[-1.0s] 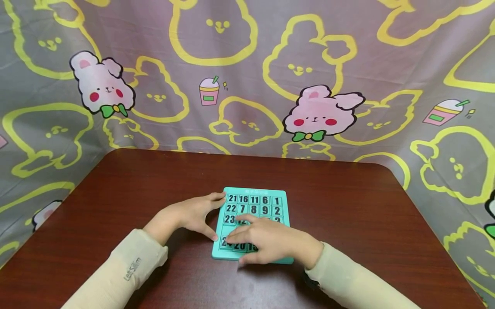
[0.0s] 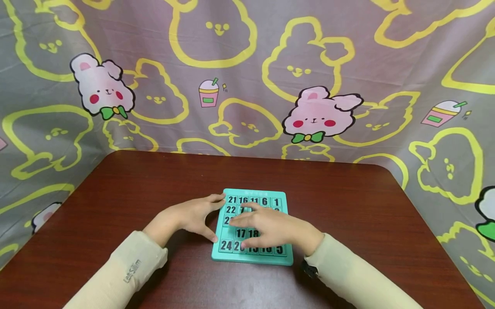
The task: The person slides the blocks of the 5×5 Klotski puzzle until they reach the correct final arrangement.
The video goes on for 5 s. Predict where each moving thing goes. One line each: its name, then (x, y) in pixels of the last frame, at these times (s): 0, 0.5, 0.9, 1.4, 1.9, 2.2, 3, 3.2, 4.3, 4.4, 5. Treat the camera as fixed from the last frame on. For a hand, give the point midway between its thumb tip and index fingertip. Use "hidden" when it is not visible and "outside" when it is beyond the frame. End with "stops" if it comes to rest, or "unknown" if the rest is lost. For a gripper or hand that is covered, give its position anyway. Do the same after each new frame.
teal tile number 23: (229, 221) (230, 221) (228, 227) (228, 233) stops
teal tile number 22: (230, 210) (230, 210) (230, 210) (230, 210) (230, 210) (230, 210) (231, 211) (231, 217) (229, 221) stops
right hand: (235, 236) (233, 234) (234, 240) (235, 248) (237, 242) (235, 231) (231, 222) (231, 227) (235, 217) (235, 215) (232, 213)

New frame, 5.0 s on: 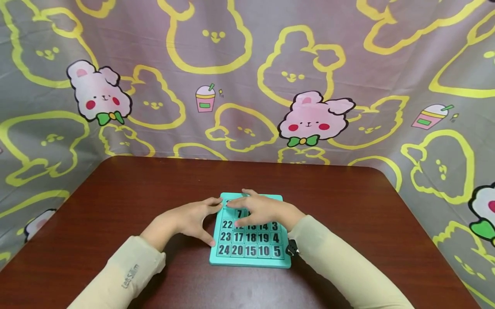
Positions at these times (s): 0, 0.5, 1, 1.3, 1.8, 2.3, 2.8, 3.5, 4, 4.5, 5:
teal tile number 16: (240, 204) (240, 204) (240, 204) (240, 204) (240, 204) (233, 204) (229, 203) stops
teal tile number 11: hidden hidden hidden hidden hidden hidden hidden (251, 204) (246, 205) (241, 204) (240, 204)
right hand: (229, 216) (229, 222) (231, 228) (237, 222) (239, 218) (234, 220) (233, 218) (255, 215) (251, 216) (244, 218) (257, 215)

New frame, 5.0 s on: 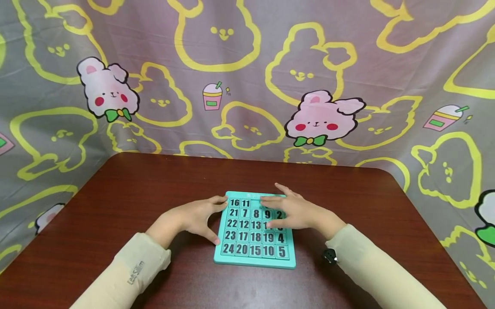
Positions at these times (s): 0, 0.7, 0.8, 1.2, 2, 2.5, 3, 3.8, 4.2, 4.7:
teal tile number 6: hidden (267, 205) (267, 205) (263, 205) (256, 204) stops
teal tile number 1: hidden hidden hidden hidden hidden (278, 205) (276, 206) (268, 205) stops

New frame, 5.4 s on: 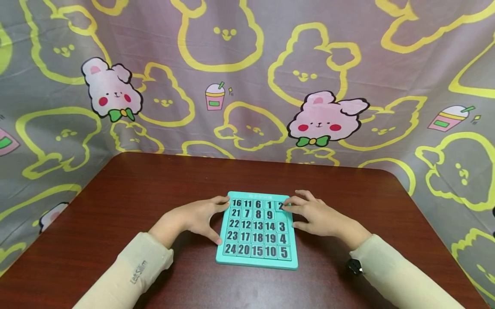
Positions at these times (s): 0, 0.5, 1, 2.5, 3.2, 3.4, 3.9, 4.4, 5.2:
teal tile number 3: (282, 227) (282, 227) (282, 227) (282, 216) stops
teal tile number 4: (283, 239) (283, 239) (283, 239) (283, 239) (283, 239) (283, 239) (283, 231) (282, 227) (282, 226)
right hand: (287, 219) (287, 223) (289, 235) (288, 223) (290, 246) (290, 249) (290, 240) (290, 237) (291, 263)

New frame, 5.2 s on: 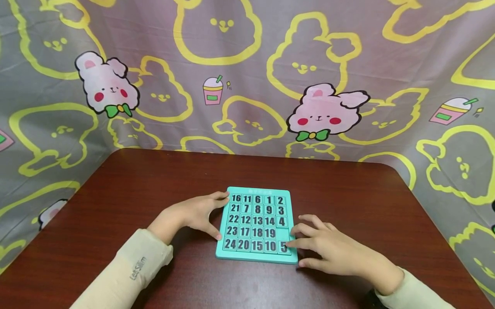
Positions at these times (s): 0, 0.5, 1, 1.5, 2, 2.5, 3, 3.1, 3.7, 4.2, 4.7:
teal tile number 5: (284, 247) (284, 244) (283, 237) stops
teal tile number 10: (270, 246) (270, 246) (270, 246) (270, 246) (270, 246) (270, 246) (273, 247) (275, 247) (283, 247) stops
right hand: (290, 258) (290, 254) (290, 245) (290, 241) (282, 252) (277, 254) (282, 256) (283, 256) (290, 258) (280, 253) (262, 254)

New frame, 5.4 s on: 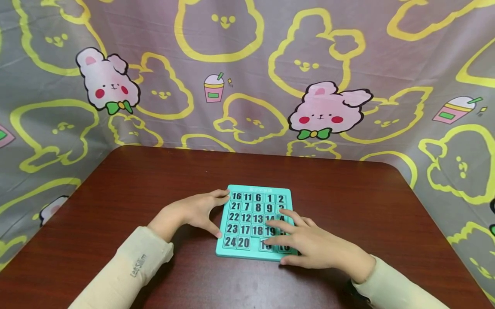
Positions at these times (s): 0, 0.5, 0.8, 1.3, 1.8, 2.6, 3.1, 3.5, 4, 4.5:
teal tile number 24: (230, 242) (230, 242) (230, 242) (230, 242) (230, 242) (230, 242) (230, 242) (230, 242) (235, 242) (244, 243)
teal tile number 20: (244, 243) (244, 243) (244, 243) (244, 242) (250, 243) (257, 244) stops
right hand: (271, 254) (275, 254) (267, 253) (249, 253) (254, 254) (256, 252) (242, 251) (237, 252) (243, 253) (253, 254)

